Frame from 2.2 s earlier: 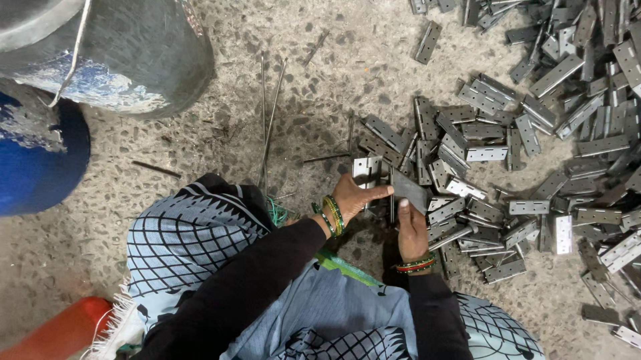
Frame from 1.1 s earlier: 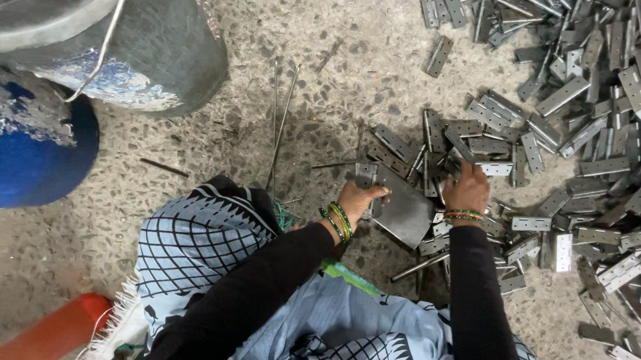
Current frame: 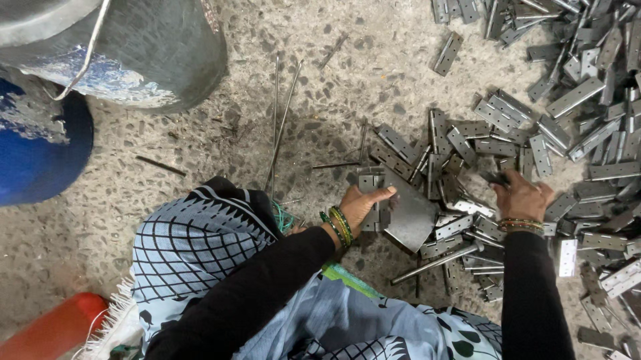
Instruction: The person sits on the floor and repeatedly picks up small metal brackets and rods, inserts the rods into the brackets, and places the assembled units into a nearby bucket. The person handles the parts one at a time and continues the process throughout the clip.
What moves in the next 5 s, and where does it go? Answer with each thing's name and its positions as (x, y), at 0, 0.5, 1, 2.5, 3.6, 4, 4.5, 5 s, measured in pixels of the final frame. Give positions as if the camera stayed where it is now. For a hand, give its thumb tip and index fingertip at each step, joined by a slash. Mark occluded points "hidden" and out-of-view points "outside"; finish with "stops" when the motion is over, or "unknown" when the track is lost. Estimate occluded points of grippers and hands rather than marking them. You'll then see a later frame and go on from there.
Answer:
steel rod hammer with flat head: (436, 264) (436, 264) (436, 264) (436, 264) outside (575, 302) (500, 269) (442, 257)
stack of steel hinges: (373, 198) (368, 197) (369, 198) (372, 199) (403, 215) stops
steel hinge: (496, 178) (449, 199) (401, 203) (382, 213) hidden hidden hidden hidden
left hand: (393, 192)/(392, 194) (390, 192)/(381, 195) (396, 198)/(374, 199) (393, 200)/(385, 193) (402, 230)/(411, 207) stops
right hand: (493, 190)/(501, 178) (448, 206)/(428, 203) (401, 208)/(399, 203) (378, 229)/(389, 210) (485, 317)/(559, 329) (503, 319)/(551, 306) (454, 284)/(488, 268) (425, 273)/(448, 251)

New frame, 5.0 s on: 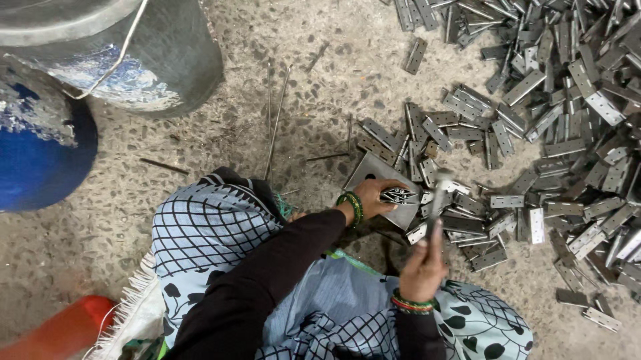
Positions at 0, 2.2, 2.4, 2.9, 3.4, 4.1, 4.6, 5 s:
steel rod hammer with flat head: (435, 215) hidden (450, 234) stops
stack of steel hinges: hidden hidden (489, 181) (418, 186) (379, 201) (362, 191) (357, 193) (355, 191)
steel hinge: hidden hidden hidden hidden hidden (457, 190) (476, 183) (413, 196)
left hand: (394, 209)/(404, 190) outside (225, 101)/(159, 41) (369, 209)/(365, 200) (375, 199)/(370, 199) (376, 192)/(375, 185) (374, 191)/(367, 185) (375, 192)/(368, 186)

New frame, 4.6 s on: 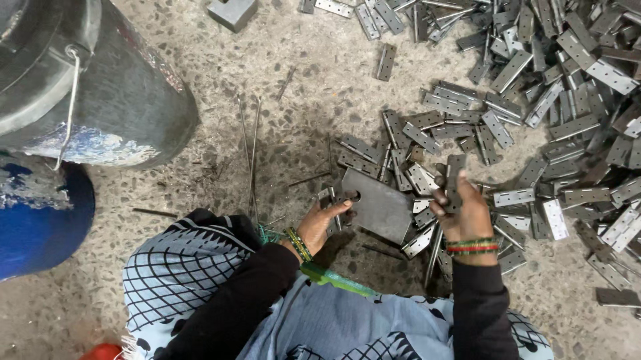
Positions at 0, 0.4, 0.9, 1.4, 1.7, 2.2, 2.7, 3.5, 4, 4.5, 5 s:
steel hinge: (455, 182) (392, 203) (363, 210) (365, 213) (338, 211) hidden hidden hidden hidden hidden hidden
steel hinge: hidden (448, 131) (448, 131) (448, 131) (448, 131) (433, 136) (380, 216) (333, 206) hidden hidden hidden
steel hinge: hidden (392, 130) (392, 130) (392, 130) (392, 130) (392, 130) (392, 130) (392, 130) (401, 125) (396, 207) (366, 207)
left hand: (346, 205)/(343, 197) (347, 206)/(345, 198) (353, 208)/(347, 203) (350, 206)/(345, 199) (339, 194)/(342, 198) (341, 195)/(341, 195) (349, 201)/(343, 197) (328, 184)/(338, 190) (335, 190)/(335, 191) (346, 198)/(342, 195) (354, 205)/(339, 196)
right hand: (464, 177)/(445, 172) (406, 201)/(379, 213) (370, 210)/(368, 210) (383, 201)/(369, 210) (348, 217)/(348, 206) (416, 148)/(434, 132) (390, 206)/(397, 203) (361, 201)/(362, 194) (398, 135)/(406, 128) (408, 203)/(400, 206) (370, 218)/(369, 219)

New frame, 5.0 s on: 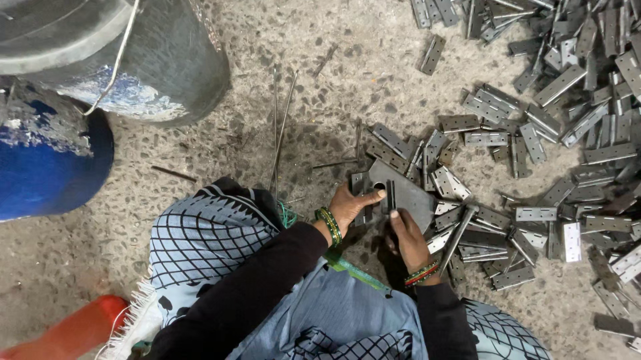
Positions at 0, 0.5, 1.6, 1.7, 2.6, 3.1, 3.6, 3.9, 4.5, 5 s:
dark steel hinge: (451, 184) (451, 184) (446, 181) (442, 183) (480, 197) (402, 206) (389, 205) (396, 198) hidden hidden
shiny steel hinge: hidden hidden hidden hidden (451, 185) (451, 185) (451, 185) (451, 185) (451, 185) (467, 178)
left hand: (385, 196)/(367, 185) (379, 198)/(371, 190) (377, 201)/(376, 196) (377, 199)/(375, 193) (377, 200)/(372, 194) (379, 202)/(349, 186) (380, 198)/(365, 186) stops
right hand: (396, 212)/(392, 213) (395, 212)/(390, 209) (440, 192)/(460, 182) (436, 194)/(454, 185) (464, 191)/(470, 173) (399, 214)/(416, 205) (395, 214)/(395, 203) (409, 203)/(407, 194) (445, 196)/(460, 178) (472, 188)/(466, 177)

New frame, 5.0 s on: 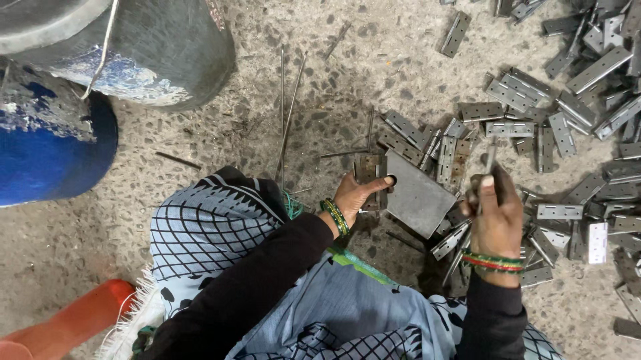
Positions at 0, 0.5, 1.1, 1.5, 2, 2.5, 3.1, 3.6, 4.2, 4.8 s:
steel rod hammer with flat head: (459, 255) (459, 255) (459, 255) (459, 255) (459, 255) (459, 255) (459, 255) (459, 255) (469, 238) (480, 242)
stack of steel hinges: (371, 181) (369, 182) (369, 183) (371, 185) (365, 178) (370, 178) (376, 182) (374, 184) (418, 175) (426, 202)
shiny steel hinge: (488, 172) (460, 188) (398, 190) (396, 194) hidden hidden hidden hidden hidden hidden
brownish steel hinge: hidden (463, 163) (463, 163) (463, 163) (463, 163) (470, 164) (458, 187) (410, 186) hidden hidden
left hand: (390, 181)/(378, 174) (389, 182)/(381, 174) (392, 187)/(378, 179) (390, 187)/(385, 182) (387, 179)/(378, 179) (392, 181)/(384, 174) (392, 185)/(380, 172) (396, 186)/(376, 172) (423, 204)/(411, 162) (425, 223)/(440, 197)
right hand: (492, 183)/(486, 170) (447, 202)/(441, 197) (403, 200)/(404, 194) (420, 198)/(413, 197) (397, 196)/(400, 182) (479, 165)/(481, 162) (450, 201)/(440, 205) (409, 199)/(410, 197) (457, 243)/(484, 248) (521, 256)/(524, 240)

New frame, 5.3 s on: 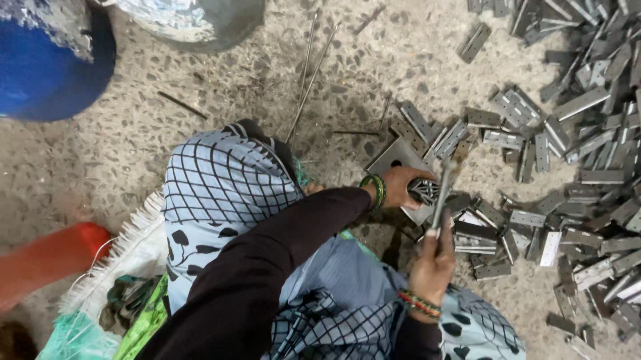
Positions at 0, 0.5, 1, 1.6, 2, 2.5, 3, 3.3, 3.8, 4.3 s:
steel rod hammer with flat head: (439, 212) (457, 225) (453, 248) (437, 218) (463, 228) (440, 233) (438, 218) (438, 218) (438, 218) hidden
stack of steel hinges: (425, 191) (430, 193) (427, 194) (420, 193) (422, 171) outside hidden hidden hidden hidden
rusty steel hinge: (460, 157) (460, 157) (460, 157) (460, 157) (460, 157) (460, 157) (460, 157) (469, 155) (494, 156) (417, 147)
left hand: (417, 207)/(434, 182) (420, 209)/(437, 185) (419, 212)/(436, 187) (417, 209)/(436, 187) (432, 182)/(418, 163) outside (405, 24)/outside (398, 175)/(399, 150) (402, 176)/(400, 156) (423, 134)/(419, 144)
right hand: (434, 231)/(450, 211) (443, 239)/(430, 247) (450, 252)/(441, 254) (441, 243)/(426, 247) (456, 235)/(451, 245) (419, 228)/(435, 237) (439, 212)/(464, 214) (453, 171)/(479, 168) (476, 174)/(475, 170) (441, 155)/(423, 162)

